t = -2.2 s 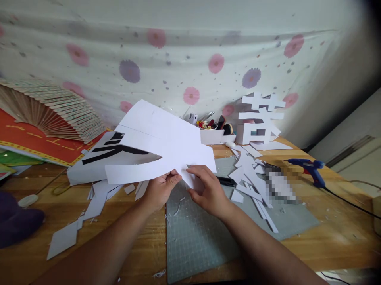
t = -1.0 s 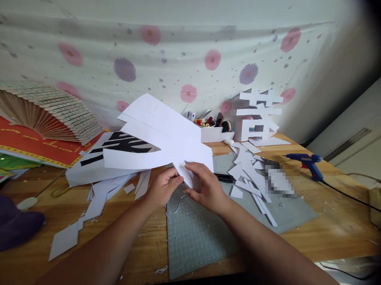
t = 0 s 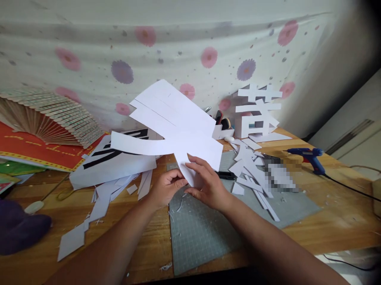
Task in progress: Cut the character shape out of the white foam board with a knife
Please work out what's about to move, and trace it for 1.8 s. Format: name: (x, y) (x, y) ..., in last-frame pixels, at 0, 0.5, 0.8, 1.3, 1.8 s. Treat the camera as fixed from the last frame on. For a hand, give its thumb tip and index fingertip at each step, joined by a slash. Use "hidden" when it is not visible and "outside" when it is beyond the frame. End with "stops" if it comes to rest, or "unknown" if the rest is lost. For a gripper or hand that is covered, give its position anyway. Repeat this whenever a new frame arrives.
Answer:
large white foam board cutout: (176, 131) (178, 131) (178, 127) (164, 133) (166, 138)
left hand: (190, 180)/(186, 183) (180, 170)/(180, 170) (170, 162)/(169, 158) (167, 159)/(167, 151) (166, 158)/(163, 157)
right hand: (184, 190)/(183, 165) (192, 188)/(181, 168) (195, 186)/(178, 175) (190, 187)/(174, 182) (214, 158)/(219, 149)

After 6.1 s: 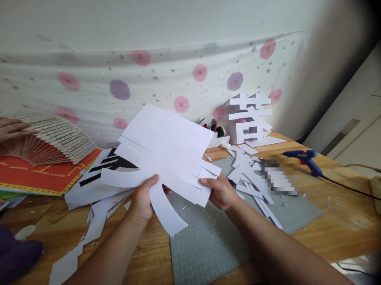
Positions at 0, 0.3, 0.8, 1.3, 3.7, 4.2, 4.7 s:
large white foam board cutout: (165, 154) (165, 157) (164, 154) (164, 154) (192, 166) (184, 158) (161, 148)
white foam board offcut strip: hidden hidden hidden hidden (208, 200) (204, 186) (201, 218)
left hand: (160, 175)/(162, 174) (161, 176)/(164, 175) (163, 176)/(168, 177) (162, 178)/(164, 175) (166, 188)/(173, 186) (164, 180)/(170, 180) (151, 170)/(152, 169)
right hand: (200, 181)/(194, 168) (200, 180)/(195, 162) (200, 177)/(195, 160) (203, 178)/(198, 168) unknown

